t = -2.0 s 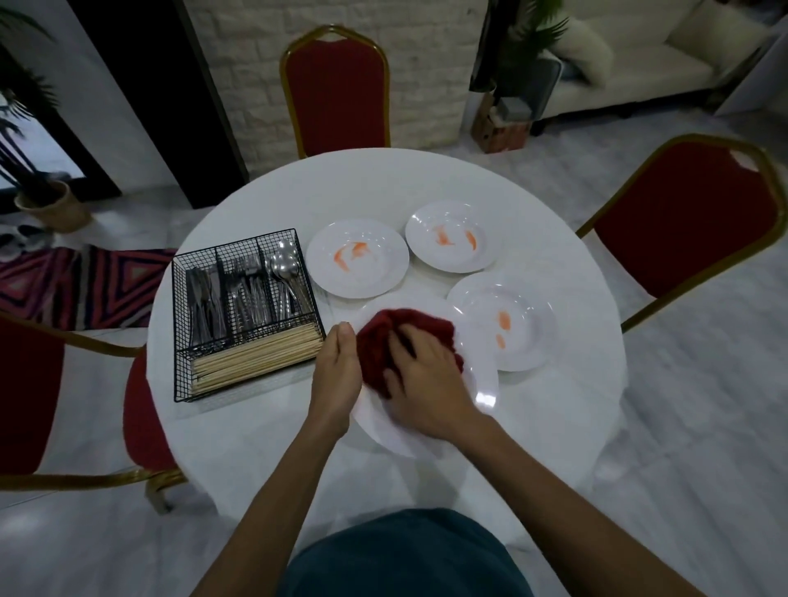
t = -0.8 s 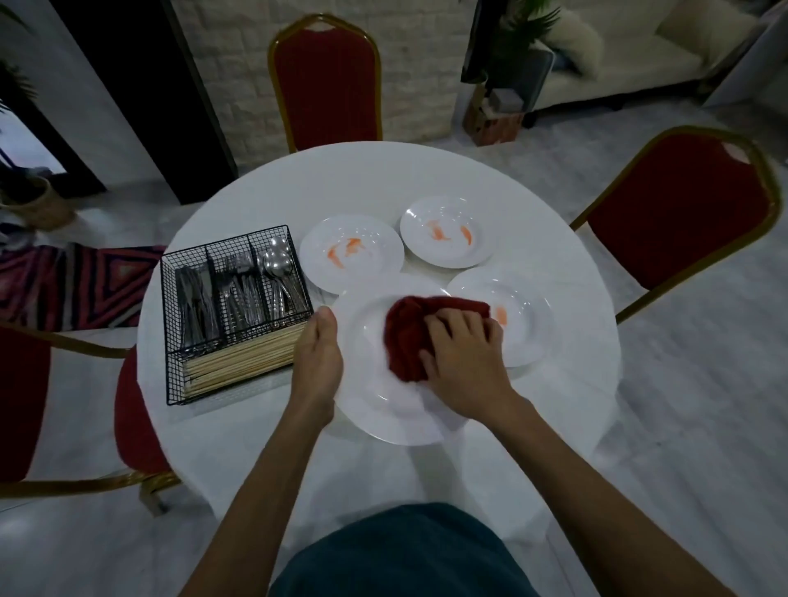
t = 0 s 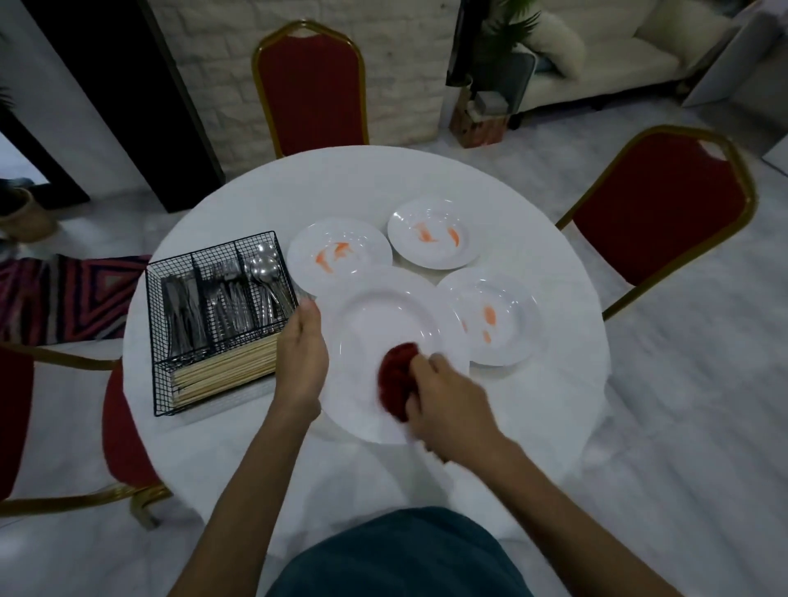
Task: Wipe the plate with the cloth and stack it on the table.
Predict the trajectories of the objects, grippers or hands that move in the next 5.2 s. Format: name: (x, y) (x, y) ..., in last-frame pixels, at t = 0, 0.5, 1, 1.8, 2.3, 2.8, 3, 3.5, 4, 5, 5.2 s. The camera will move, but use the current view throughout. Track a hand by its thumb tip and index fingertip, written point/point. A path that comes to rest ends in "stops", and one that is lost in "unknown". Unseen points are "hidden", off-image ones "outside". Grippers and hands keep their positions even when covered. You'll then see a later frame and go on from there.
dark red cloth: (401, 382) (411, 328) (396, 337) (430, 317) (426, 317) (492, 338) (459, 341) (464, 328) (446, 324) (460, 298) (467, 303)
white deep plate: (384, 353) (426, 385) (425, 372) (426, 409) (402, 394) (425, 346) (424, 414) (406, 326) (425, 392) (423, 365) (401, 319)
left hand: (306, 295)/(325, 294) (354, 313)/(378, 323) (347, 297)/(355, 295) (396, 286)/(412, 285) (371, 285)/(393, 296) (350, 306)/(365, 305) (406, 312)/(414, 319) (320, 260)/(350, 267) (403, 295)/(421, 306) (377, 271)/(405, 297) (319, 251)/(351, 270)
right hand: (412, 390)/(415, 367) (420, 349)/(421, 331) (396, 363)/(395, 333) (413, 309)/(424, 297) (411, 308)/(438, 315) (481, 321)/(479, 327) (441, 338)/(463, 339) (458, 306)/(467, 323) (427, 330)/(456, 316) (448, 303)/(480, 298) (450, 323)/(493, 298)

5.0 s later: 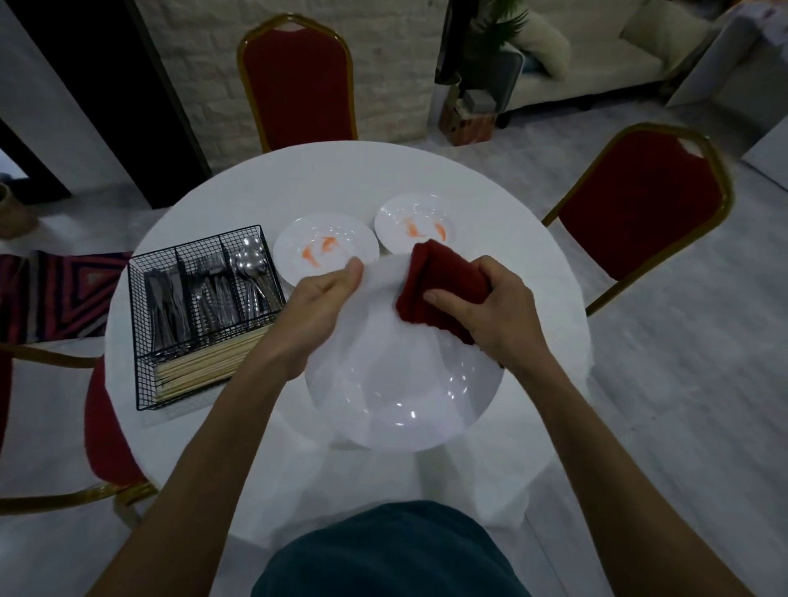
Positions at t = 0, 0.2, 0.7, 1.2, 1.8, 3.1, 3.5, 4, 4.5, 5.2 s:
dark red cloth: (441, 288) (448, 294) (338, 379) (392, 343) (318, 396) (363, 331) (463, 296) (504, 322) (435, 345) (478, 333)
white deep plate: (404, 353) (383, 309) (350, 291) (360, 331) (365, 334) (418, 333) (422, 338) (436, 315) (425, 369) (439, 355)
left hand: (358, 260)/(386, 286) (300, 241)/(333, 260) (249, 244)/(283, 261) (270, 273)/(302, 283) (273, 268)/(308, 286) (313, 284)/(353, 298) (334, 279)/(374, 302) (356, 313)/(360, 294) (380, 328)/(397, 332) (372, 314)/(390, 309)
right hand: (429, 292)/(461, 288) (432, 313)/(474, 289) (345, 393)/(350, 361) (409, 336)/(405, 310) (324, 417)/(329, 382) (365, 361)/(350, 312) (470, 282)/(470, 278) (501, 308)/(503, 315) (463, 368)/(446, 331) (484, 307)/(459, 333)

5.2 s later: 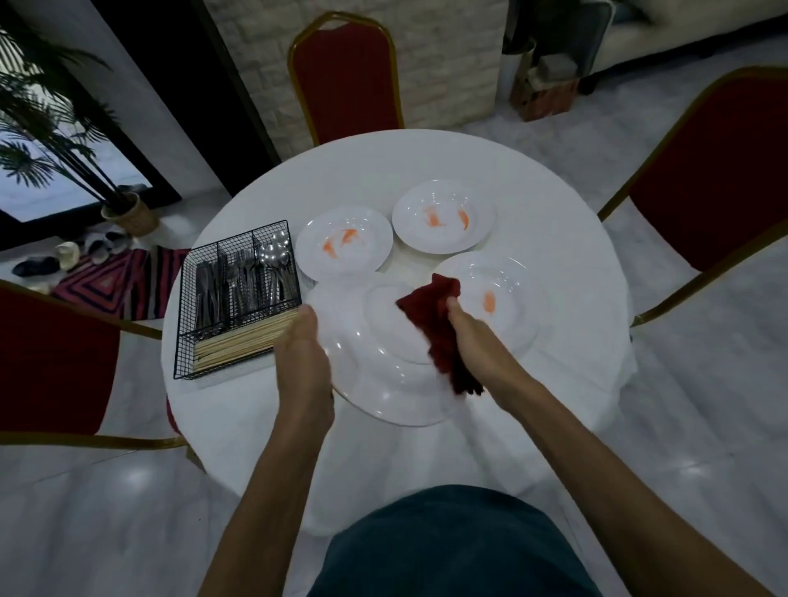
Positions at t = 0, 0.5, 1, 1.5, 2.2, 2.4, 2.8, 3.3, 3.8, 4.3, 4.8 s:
dark red cloth: (440, 327) (386, 316) (355, 343) (380, 363) (374, 360) (414, 315) (465, 342) (339, 376) (401, 382) (412, 312) (417, 401)
white deep plate: (388, 347) (417, 363) (367, 347) (373, 363) (387, 373) (415, 376) (399, 367) (378, 343) (375, 355) (397, 370) (359, 414)
left hand: (312, 304)/(334, 300) (347, 293)/(383, 308) (301, 301)/(336, 319) (302, 318)/(324, 318) (325, 319)/(348, 320) (354, 303)/(388, 312) (314, 329)/(337, 341) (321, 287)/(363, 297) (299, 302)/(338, 303) (311, 320)/(347, 324) (292, 404)/(308, 411)
right hand: (447, 300)/(422, 327) (385, 281)/(381, 258) (342, 335)/(342, 289) (372, 356)/(365, 316) (357, 358)/(348, 318) (410, 286)/(399, 280) (457, 303)/(448, 321) (342, 380)/(329, 363) (380, 381)/(389, 339) (405, 306)/(429, 276) (408, 386)/(418, 386)

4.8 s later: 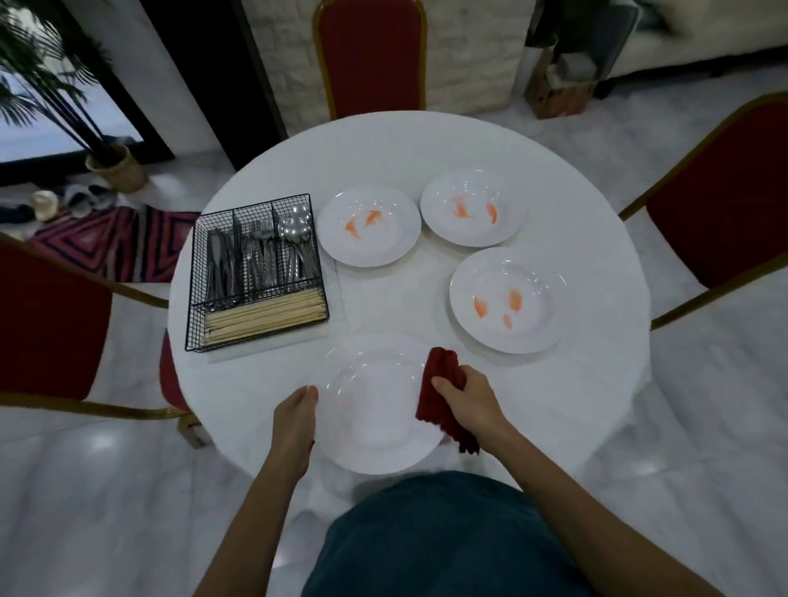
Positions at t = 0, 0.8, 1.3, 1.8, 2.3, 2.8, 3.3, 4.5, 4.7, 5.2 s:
dark red cloth: (443, 394) (461, 412) (532, 387) (615, 359) (551, 299) (535, 327) (568, 317) (561, 311) (576, 313) (565, 262)
white deep plate: (376, 402) (343, 395) stops
white deep plate: (508, 299) (508, 299) (508, 299) (520, 297) (568, 335) (545, 300) (540, 294) (561, 281) (523, 272) (566, 296)
left hand: (317, 389)/(332, 397) (355, 386)/(355, 371) (472, 351)/(471, 360) (507, 332)/(505, 321) (496, 305)/(513, 313) (476, 266)/(495, 273) (482, 251)/(501, 254) (497, 231)/(517, 250) (464, 222)/(488, 228) (499, 237)/(526, 253)
right hand: (436, 378)/(442, 378) (463, 385)/(460, 389) (538, 350)/(528, 353) (602, 327)/(593, 341) (547, 305)/(546, 307) (539, 361)/(525, 344) (578, 354)/(571, 338) (567, 351)/(525, 321) (601, 344)/(565, 323) (587, 288)/(576, 278)

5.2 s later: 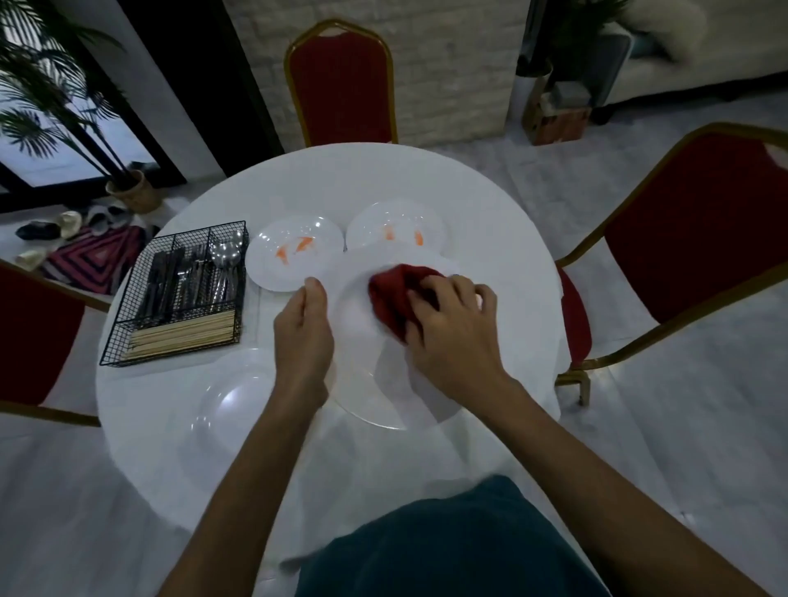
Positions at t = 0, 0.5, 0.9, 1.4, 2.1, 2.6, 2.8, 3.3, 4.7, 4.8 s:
dark red cloth: (406, 300) (389, 313) (365, 337) (357, 338) (382, 267) (414, 291) (438, 314) (424, 299) (465, 313) (476, 307)
white deep plate: (401, 335) (411, 348) (407, 351) (403, 343) (400, 350) (367, 363) (371, 332) (422, 394) (410, 279) (415, 282)
left hand: (308, 277)/(339, 292) (311, 292)/(337, 321) (311, 305)/(340, 334) (308, 301)/(335, 332) (300, 285)/(333, 296) (299, 267)/(330, 287) (290, 276)/(317, 308) (395, 287)/(412, 331) (316, 242)/(332, 238) (314, 251)/(335, 250)
right hand: (421, 327)/(422, 316) (403, 352)/(401, 328) (360, 377)/(356, 348) (357, 383)/(356, 352) (381, 301)/(393, 258) (395, 302)/(407, 263) (416, 309)/(436, 296) (401, 331)/(403, 286) (453, 289)/(447, 309) (461, 284)/(459, 303)

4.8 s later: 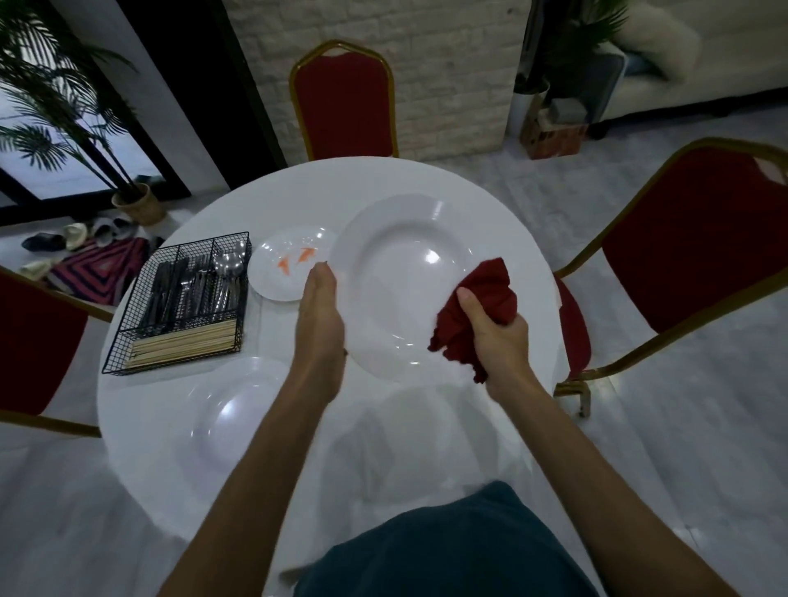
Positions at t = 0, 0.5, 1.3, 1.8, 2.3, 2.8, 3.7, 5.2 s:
dark red cloth: (477, 315) (453, 305) (413, 335) (385, 350) (414, 290) (408, 341) (375, 347) (362, 369)
white deep plate: (416, 289) (414, 381) (391, 360) (377, 360) (411, 367) (344, 342) (341, 354) (349, 347)
left hand: (319, 258)/(339, 257) (364, 278)/(385, 301) (355, 289)/(380, 319) (362, 332)/(368, 332) (373, 304)/(383, 343) (278, 327)/(286, 323) (275, 312)/(290, 312) (278, 317)/(300, 323)
right hand: (461, 292)/(459, 311) (430, 309)/(435, 276) (418, 367)/(424, 356) (394, 362)/(395, 324) (414, 279)/(416, 258) (404, 355)/(395, 308) (369, 342)/(355, 304) (341, 388)/(350, 318)

